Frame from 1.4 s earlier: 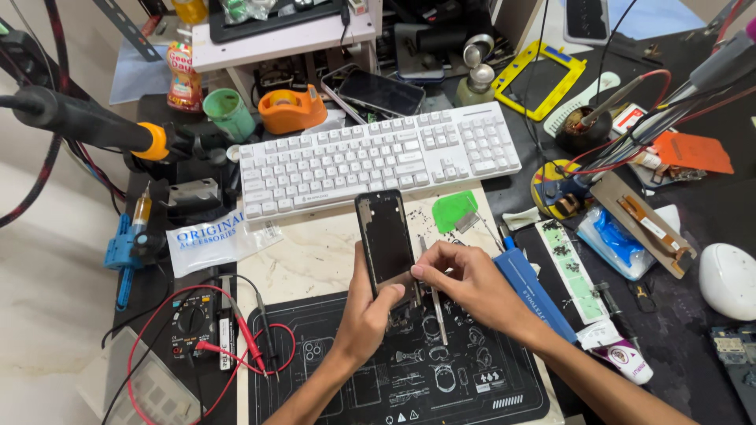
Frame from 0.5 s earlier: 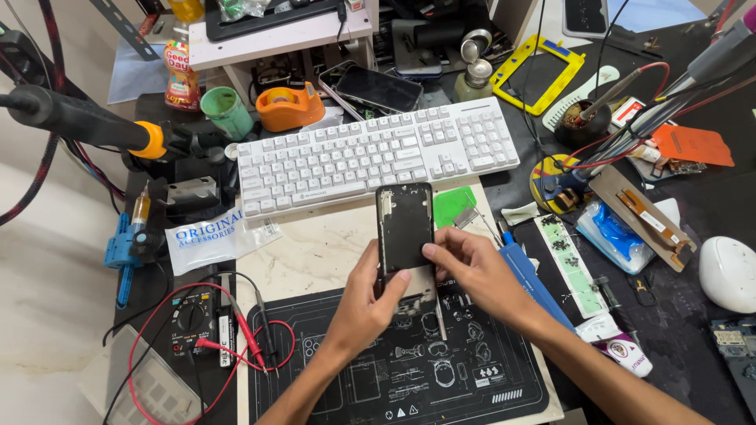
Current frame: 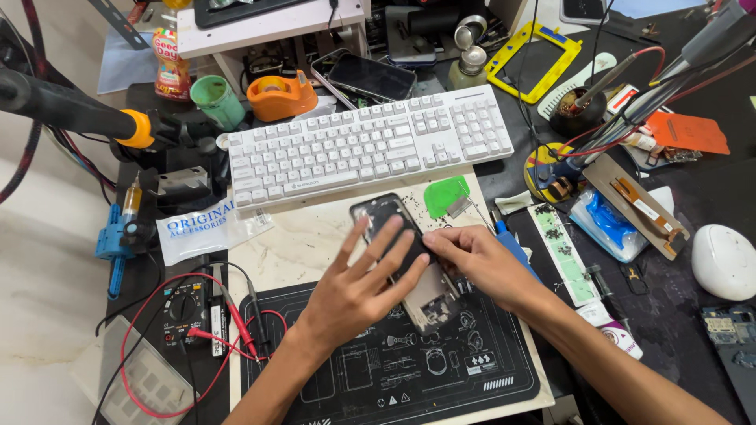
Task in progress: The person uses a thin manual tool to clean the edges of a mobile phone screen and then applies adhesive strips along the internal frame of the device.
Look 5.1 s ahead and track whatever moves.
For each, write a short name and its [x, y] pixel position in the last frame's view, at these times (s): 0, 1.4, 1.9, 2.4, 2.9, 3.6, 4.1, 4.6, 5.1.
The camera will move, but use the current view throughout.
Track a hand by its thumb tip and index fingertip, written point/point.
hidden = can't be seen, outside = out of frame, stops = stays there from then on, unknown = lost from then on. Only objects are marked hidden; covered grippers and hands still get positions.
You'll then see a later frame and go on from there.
black phone frame: [405, 262] [399, 286] stops
silver precision knife: hidden [510, 304] [477, 340] [475, 332] [469, 326] [464, 322] [468, 327] [472, 331] [475, 330]
left hand: [400, 278]/[424, 259] [399, 310]/[420, 283] [397, 308]/[418, 280] [391, 309]/[415, 283] [391, 309]/[415, 281] [394, 307]/[416, 282] [398, 308]/[417, 284] [395, 304]/[418, 281] [390, 307]/[418, 280]
right hand: [427, 240]/[416, 256] [490, 289]/[477, 291] [452, 332]/[454, 317] [454, 330]/[459, 315] [455, 330]/[458, 312] [449, 323]/[452, 307] [451, 326]/[455, 308] stops

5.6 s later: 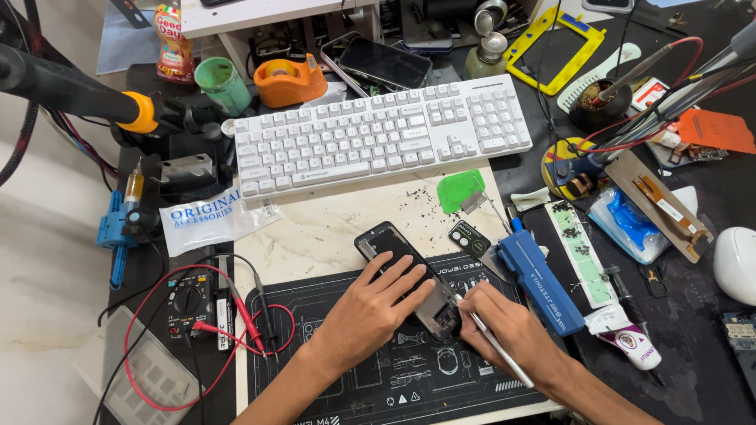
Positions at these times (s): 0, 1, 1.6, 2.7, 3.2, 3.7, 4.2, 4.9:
silver precision knife: [489, 336] [491, 334] [490, 333] [493, 329] [487, 332] [482, 322] [497, 278] [474, 310]
left hand: [399, 303]/[428, 280] [401, 302]/[428, 279] [401, 304]/[428, 279] [399, 303]/[426, 279] [400, 302]/[428, 279] [397, 303]/[427, 279] [410, 309]/[437, 290] [412, 311]/[432, 292]
right hand: [463, 323]/[467, 305] [462, 323]/[466, 305] [463, 323]/[466, 303] [463, 313]/[470, 296] [458, 319]/[463, 303] [462, 311]/[460, 292] [445, 279]/[443, 275] [443, 278]/[452, 274]

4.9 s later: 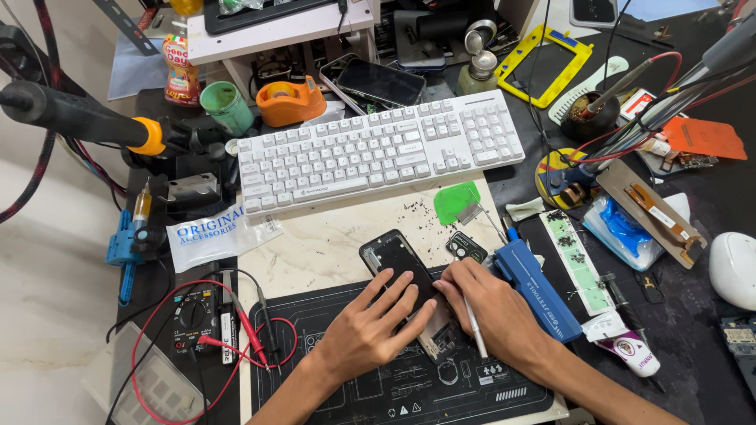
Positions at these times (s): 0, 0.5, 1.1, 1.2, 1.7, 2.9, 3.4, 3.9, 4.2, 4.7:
silver precision knife: [472, 319] [486, 318] [492, 330] [496, 337] [501, 364] [492, 341] [496, 353] [501, 358] [503, 363] [527, 369]
right hand: [441, 287]/[450, 284] [440, 291]/[462, 289] [460, 302]/[463, 283] [466, 315]/[473, 298] [468, 348]/[469, 328] [467, 324]/[472, 309] [471, 329]/[461, 290] [479, 342]/[459, 273] [487, 349]/[462, 277] [496, 348]/[497, 323]

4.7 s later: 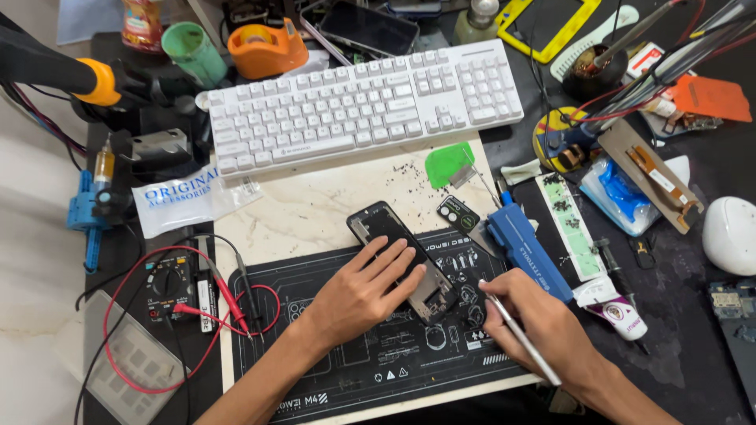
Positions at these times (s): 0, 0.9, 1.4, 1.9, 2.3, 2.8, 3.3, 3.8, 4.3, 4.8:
silver precision knife: [519, 334] [494, 343] [505, 363] [497, 361] [494, 350] [495, 347] [496, 345] [481, 330] [466, 305] [474, 312]
right hand: [489, 313]/[490, 289] [467, 328]/[473, 313] [479, 345]/[491, 336] [475, 357]/[474, 342] [469, 334]/[471, 312] [470, 332]/[473, 311] [471, 331]/[473, 309] [461, 322]/[460, 299] [447, 295]/[446, 279] [452, 300]/[454, 285]

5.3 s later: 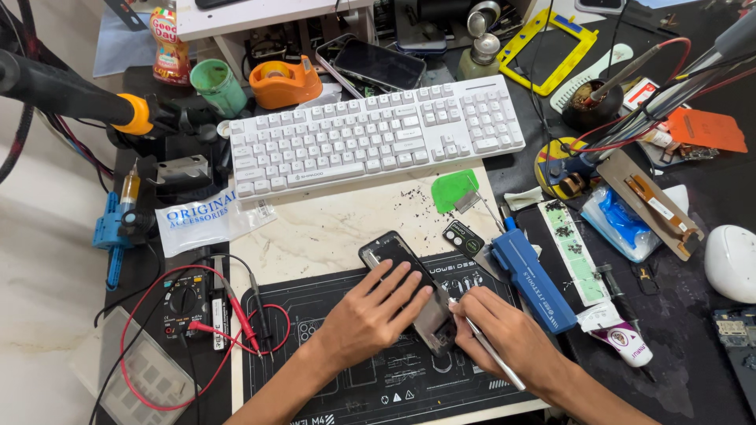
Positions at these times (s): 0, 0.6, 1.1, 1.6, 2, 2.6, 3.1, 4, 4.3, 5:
silver precision knife: [482, 340] [480, 341] [475, 334] [480, 340] [480, 339] [476, 333] [478, 335] [472, 326] stops
right hand: [460, 327]/[461, 310] [458, 325]/[458, 310] [455, 323]/[456, 309] [455, 324]/[460, 312] [454, 322]/[459, 310] [454, 319]/[457, 307] [453, 320]/[457, 308] [448, 315]/[455, 305] stops

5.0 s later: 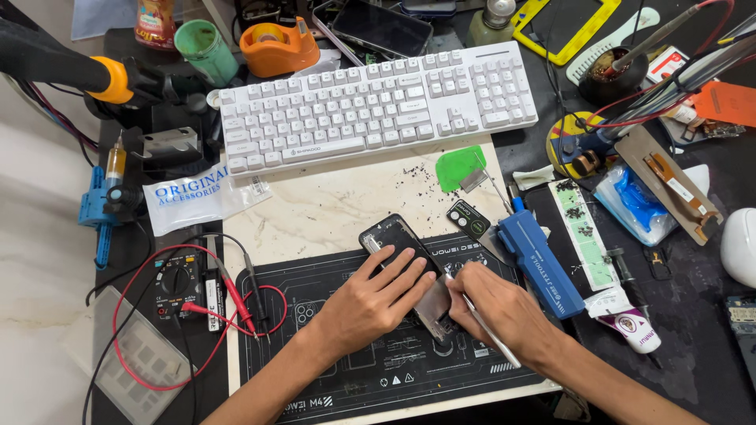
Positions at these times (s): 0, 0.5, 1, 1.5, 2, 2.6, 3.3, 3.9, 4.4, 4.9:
silver precision knife: [478, 316] [470, 309] [473, 310] [470, 308] [469, 306] [471, 304] [470, 302] [471, 306] [468, 299] [478, 304]
right hand: [453, 299]/[462, 288] [446, 291]/[454, 279] [447, 296]/[456, 281] [447, 292]/[457, 279] [444, 289]/[456, 279] [447, 292]/[456, 279] [443, 288]/[452, 275] [441, 286]/[450, 274] [442, 286]/[451, 274] [445, 291]/[456, 278]

